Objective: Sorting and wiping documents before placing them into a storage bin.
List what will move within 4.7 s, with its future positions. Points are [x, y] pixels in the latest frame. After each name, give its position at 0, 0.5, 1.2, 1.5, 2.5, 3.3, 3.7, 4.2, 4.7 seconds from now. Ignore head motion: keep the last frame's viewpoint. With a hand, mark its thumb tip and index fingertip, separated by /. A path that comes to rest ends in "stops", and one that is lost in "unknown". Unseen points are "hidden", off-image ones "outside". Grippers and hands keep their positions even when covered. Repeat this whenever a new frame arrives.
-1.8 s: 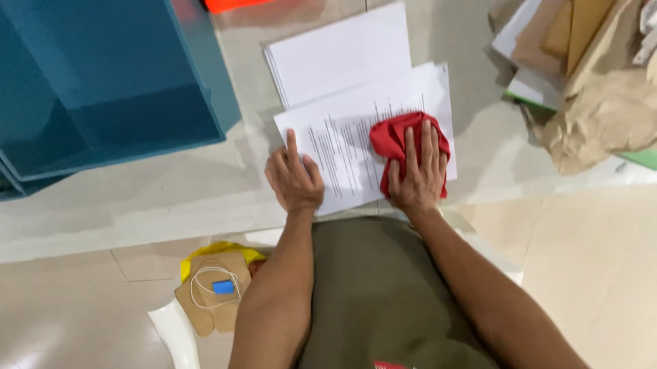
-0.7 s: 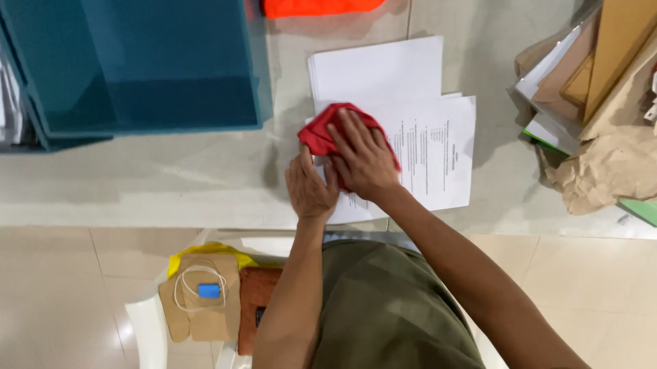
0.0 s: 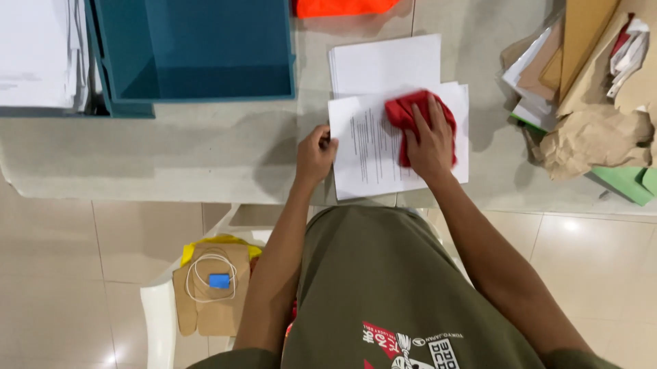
red cloth: [420, 121] [381, 178] [443, 178] [443, 175] [440, 170] [406, 166] [386, 176] [527, 178] [473, 173]
printed white document: [398, 142] [406, 136] [400, 146] [404, 142] [400, 142] [399, 144] [405, 141] [461, 135] [411, 126]
left hand: [337, 139]/[332, 128] [340, 128]/[335, 127] [339, 134]/[334, 133] [342, 133]/[336, 133] [341, 132]/[336, 131] [342, 135]/[337, 134] [344, 135]/[337, 132] [359, 137]/[365, 125] [352, 159]/[350, 143]
right hand: [407, 135]/[412, 109] [370, 197]/[364, 176] [426, 189]/[435, 167] [426, 189]/[432, 166] [425, 183]/[431, 161] [395, 185]/[394, 162] [379, 200]/[372, 179] [536, 178]/[543, 171] [482, 176]/[485, 158]

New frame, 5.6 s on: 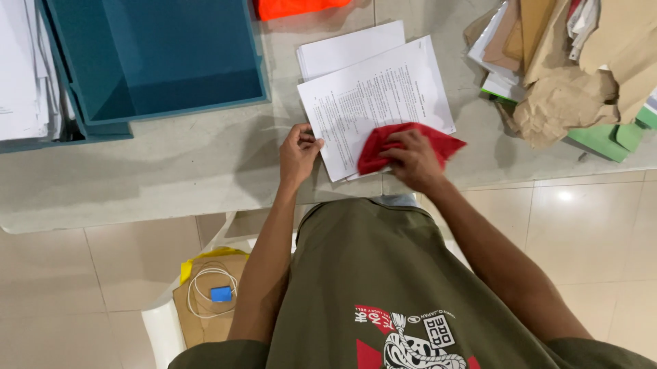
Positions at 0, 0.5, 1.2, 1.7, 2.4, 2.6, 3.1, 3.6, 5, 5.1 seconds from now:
red cloth: [407, 147] [409, 134] [438, 121] [431, 140] [454, 131] [438, 123] [444, 123] [382, 149] [379, 90] [348, 98]
printed white document: [376, 109] [376, 106] [373, 116] [375, 111] [377, 121] [379, 118] [380, 120] stops
right hand: [389, 168]/[379, 155] [397, 146]/[393, 132] [424, 137]/[421, 117] [418, 161]/[408, 143] [436, 148]/[432, 131] [418, 138]/[417, 121] [429, 134]/[425, 119] [375, 167]/[369, 158] [371, 102]/[366, 81] [343, 113]/[334, 93]

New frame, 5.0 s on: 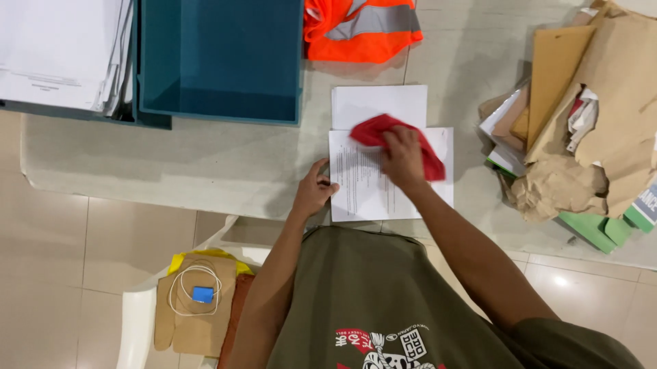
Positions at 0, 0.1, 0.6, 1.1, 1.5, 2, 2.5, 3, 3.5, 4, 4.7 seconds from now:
red cloth: [396, 142] [367, 142] [364, 186] [447, 144] [436, 206] [433, 191] [332, 212] [208, 183] [231, 181] [238, 177] [261, 184]
printed white document: [390, 174] [391, 172] [386, 173] [390, 173] [403, 171] [398, 158] [141, 110] outside outside [19, 20] [7, 1]
left hand: [338, 185]/[326, 158] [338, 186]/[327, 158] [336, 194]/[329, 160] [334, 189]/[326, 164] [362, 178]/[355, 172] [356, 176]/[355, 171] [155, 167]/[165, 155] [56, 121]/[54, 121] [70, 92]/[31, 77] [84, 83]/[33, 65] [68, 77]/[25, 58]
right hand: [387, 151]/[386, 132] [360, 155]/[355, 136] [358, 203]/[344, 183] [435, 153]/[435, 133] [428, 218]/[420, 199] [431, 185]/[433, 174] [322, 207]/[327, 190] [203, 185]/[209, 167] [221, 176]/[233, 164] [230, 171]/[242, 163] [254, 179]/[265, 169]

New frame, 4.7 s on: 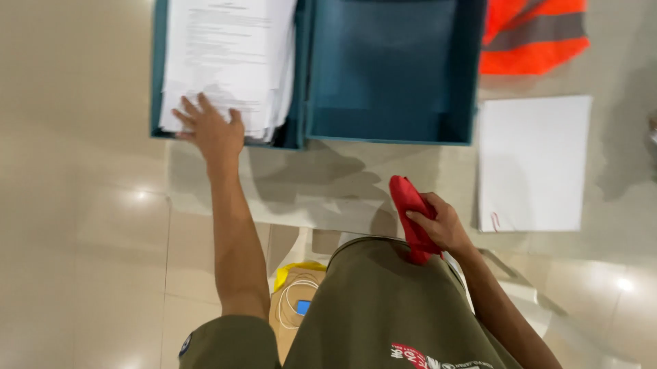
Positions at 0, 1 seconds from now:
red cloth: [415, 217] [588, 275]
printed white document: [221, 51] [324, 88]
left hand: [238, 114]/[204, 97] [503, 243]/[513, 226]
right hand: [411, 214]/[415, 202] [603, 267]/[588, 245]

